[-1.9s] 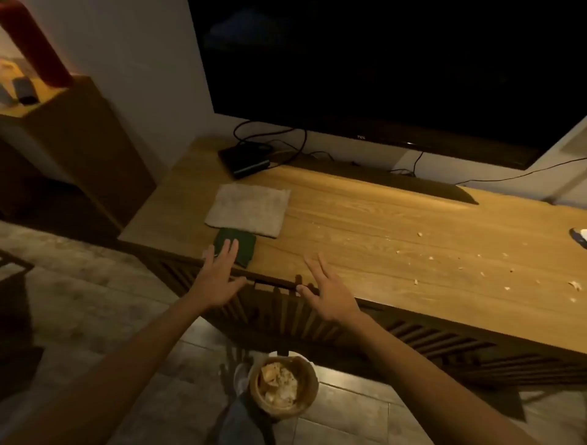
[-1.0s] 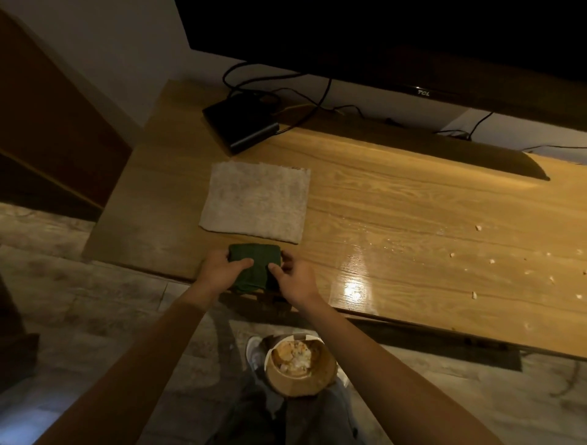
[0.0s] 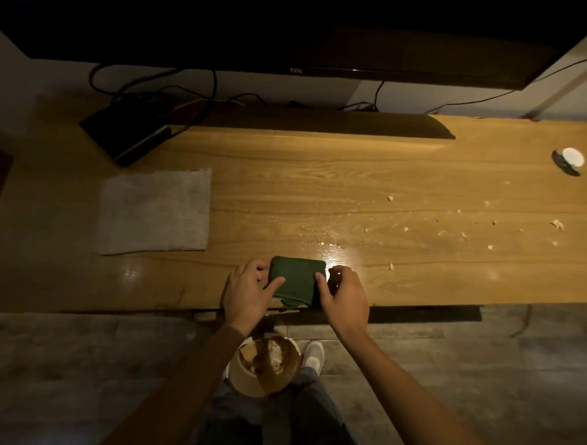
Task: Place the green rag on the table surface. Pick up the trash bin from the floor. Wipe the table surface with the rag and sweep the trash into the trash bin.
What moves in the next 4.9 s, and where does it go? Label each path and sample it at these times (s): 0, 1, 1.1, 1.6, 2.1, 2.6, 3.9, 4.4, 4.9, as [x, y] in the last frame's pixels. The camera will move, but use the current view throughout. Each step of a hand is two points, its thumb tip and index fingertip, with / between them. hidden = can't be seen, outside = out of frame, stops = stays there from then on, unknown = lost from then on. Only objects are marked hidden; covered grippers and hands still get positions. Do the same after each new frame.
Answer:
green rag: [297, 280] [295, 294] [295, 294] [295, 294] [295, 294] [295, 294] [295, 294] [293, 292] [246, 187]
cream plastic trash bin: [263, 365] [263, 365] [263, 365] [263, 365] [261, 365] [266, 376] [256, 412] [227, 394] [225, 382]
left hand: [282, 279]/[268, 269] [254, 441]/[229, 416] outside/[229, 428] [261, 417]/[257, 420] [265, 394]/[259, 399] [273, 406]/[265, 407] outside [209, 431]/[210, 439] [212, 417]/[210, 424]
right hand: [320, 273]/[333, 271] [301, 400]/[303, 372] [301, 399]/[302, 374] [304, 366]/[304, 361] [298, 360]/[299, 353] [302, 368]/[302, 357] [306, 287]/[300, 281] [288, 287]/[291, 271] [247, 179]/[244, 163]

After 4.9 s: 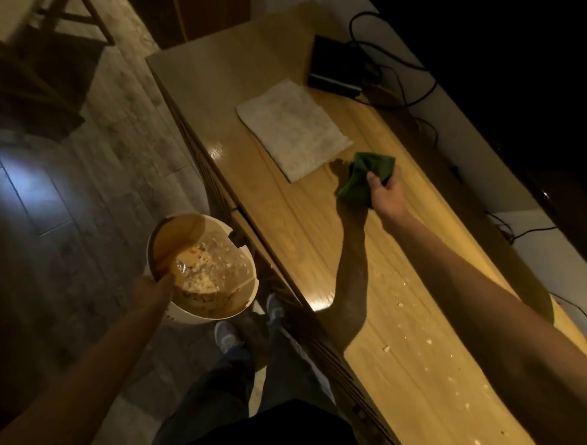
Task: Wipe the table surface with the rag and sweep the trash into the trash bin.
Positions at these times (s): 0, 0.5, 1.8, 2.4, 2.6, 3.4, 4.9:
green rag: [366, 176] [391, 116] [224, 307] [370, 202] [432, 168] [355, 208] [284, 216]
cream plastic trash bin: [202, 270] [214, 262] [218, 298] [238, 311] [243, 306] [247, 311] [237, 303]
left hand: [174, 276]/[166, 279] [180, 279]/[181, 293] [195, 303]/[185, 301] [206, 320]/[193, 328] [214, 316]/[198, 330] [221, 320]/[204, 330] [215, 321]/[200, 330]
right hand: [371, 173]/[382, 162] [398, 125]/[400, 113] [236, 305]/[223, 280] [374, 208]/[376, 186] [440, 178]/[437, 157] [357, 219]/[353, 196] [290, 228]/[277, 207]

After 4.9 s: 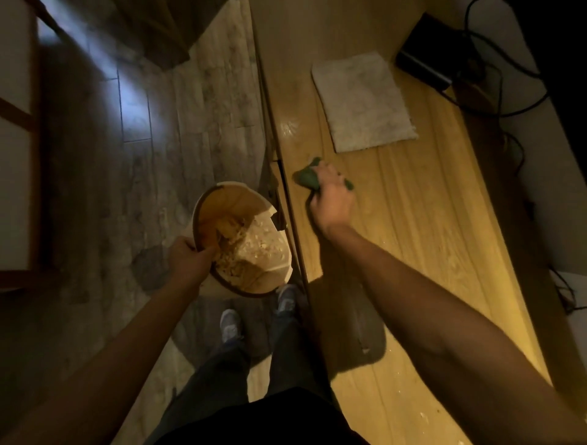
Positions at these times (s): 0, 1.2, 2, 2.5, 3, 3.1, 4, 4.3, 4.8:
green rag: [316, 177] [501, 225] [296, 272] [294, 323] [543, 279] [547, 275] [272, 322] [237, 355] [435, 317]
cream plastic trash bin: [242, 240] [254, 275] [246, 299] [258, 327] [254, 324] [256, 324] [252, 335] [253, 352] [259, 351]
left hand: [218, 249]/[203, 252] [226, 281]/[212, 287] [229, 299]/[215, 306] [231, 329]/[218, 325] [226, 334]/[210, 344] [227, 335]/[215, 355] [231, 344]/[217, 347] [223, 359]/[209, 361] [241, 353]/[226, 360]
right hand: [318, 194]/[314, 168] [502, 244]/[513, 232] [288, 295]/[290, 260] [303, 335]/[303, 305] [539, 303]/[555, 282] [545, 298]/[553, 288] [276, 344]/[279, 313] [247, 363]/[242, 335] [443, 330]/[447, 307]

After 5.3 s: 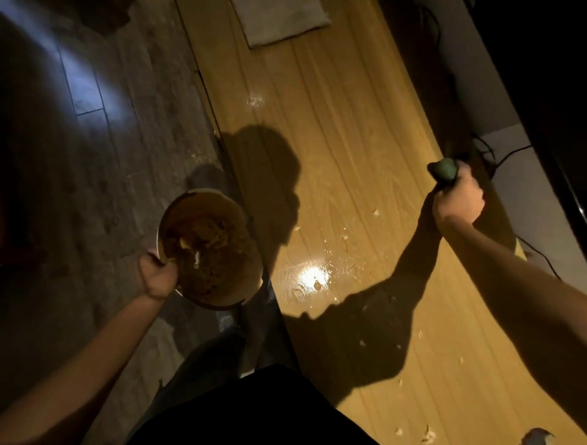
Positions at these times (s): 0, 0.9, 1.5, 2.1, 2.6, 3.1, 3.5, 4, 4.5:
green rag: [446, 172] [180, 277] [339, 252] [463, 197] [367, 219] [206, 297] [397, 195] [389, 168] [209, 271]
cream plastic trash bin: [210, 250] [190, 273] [209, 292] [221, 291] [226, 296] [208, 301] [212, 288] [215, 272] [211, 301]
left hand: [174, 263]/[174, 265] [153, 281]/[144, 279] [187, 288]/[177, 295] [185, 300]/[176, 307] [197, 305]/[187, 317] [177, 312]/[163, 318] [185, 292]/[168, 304] [183, 285]/[169, 290] [186, 310]/[172, 319]
right hand: [447, 191]/[456, 167] [191, 300]/[193, 266] [343, 249]/[346, 236] [463, 208]/[475, 199] [364, 233]/[377, 202] [210, 309]/[215, 284] [400, 202]/[407, 183] [384, 181]/[399, 157] [216, 280]/[211, 253]

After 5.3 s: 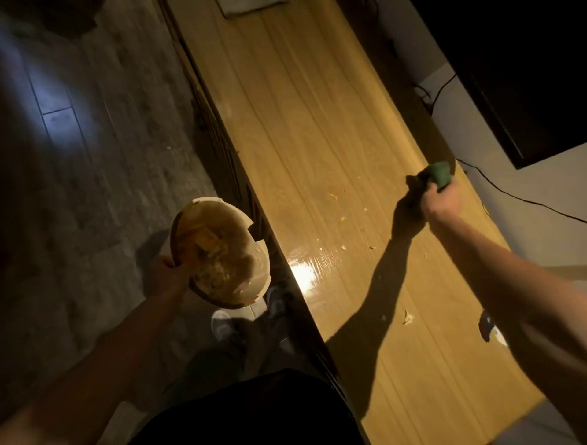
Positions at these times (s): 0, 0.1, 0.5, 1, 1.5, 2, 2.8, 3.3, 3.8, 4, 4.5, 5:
green rag: [436, 176] [451, 165] [426, 143] [279, 201] [257, 230] [449, 156] [334, 212] [214, 297] [348, 253] [425, 214] [449, 201] [322, 255]
cream plastic trash bin: [220, 253] [223, 250] [227, 248] [230, 254] [223, 264] [233, 265] [236, 272] [213, 284] [227, 293] [238, 291] [251, 294] [247, 297]
left hand: [194, 256]/[181, 270] [196, 257]/[184, 268] [197, 261]/[196, 264] [201, 262]/[190, 268] [200, 268]/[187, 278] [206, 271]/[194, 277] [210, 277]/[195, 283] [184, 293]/[170, 298] [204, 296]/[189, 312] [213, 297]/[198, 309] [231, 303]/[216, 312] [221, 299]/[206, 309]
right hand: [431, 183]/[440, 175] [446, 174]/[455, 167] [424, 151]/[431, 151] [285, 214]/[285, 183] [258, 231]/[258, 213] [446, 166]/[453, 159] [329, 224]/[335, 196] [219, 307]/[215, 280] [355, 243]/[354, 243] [432, 208]/[431, 208] [449, 215]/[455, 196] [324, 272]/[324, 240]

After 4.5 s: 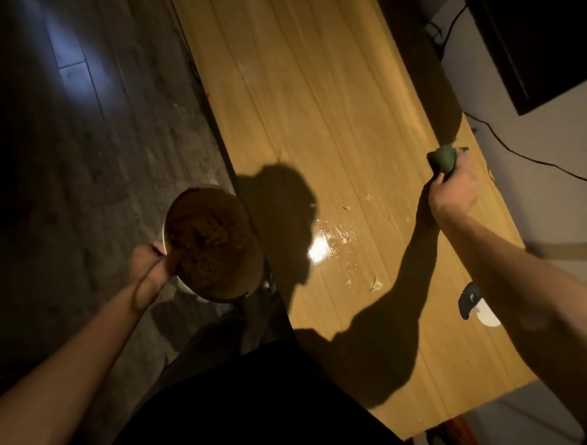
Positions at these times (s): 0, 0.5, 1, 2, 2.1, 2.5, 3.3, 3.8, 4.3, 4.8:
green rag: [445, 160] [288, 209] [198, 252] [500, 169] [482, 181] [373, 218] [244, 300] [465, 246] [458, 235] [268, 306]
cream plastic trash bin: [214, 244] [209, 247] [190, 253] [220, 272] [224, 273] [226, 279] [225, 318] [238, 322] stops
left hand: [190, 250]/[176, 258] [183, 246]/[166, 253] [161, 258]/[150, 260] [185, 282]/[182, 289] [194, 275]/[185, 287] [201, 284]/[190, 294] [195, 321]/[187, 317] [208, 325]/[198, 332] [215, 325]/[205, 339] [208, 329]/[200, 338]
right hand: [442, 177]/[453, 154] [290, 228]/[291, 193] [200, 261]/[204, 236] [498, 187]/[505, 173] [483, 195]/[490, 179] [371, 236]/[383, 205] [245, 309]/[249, 283] [465, 259]/[469, 242] [455, 249]/[466, 227] [264, 322]/[264, 296]

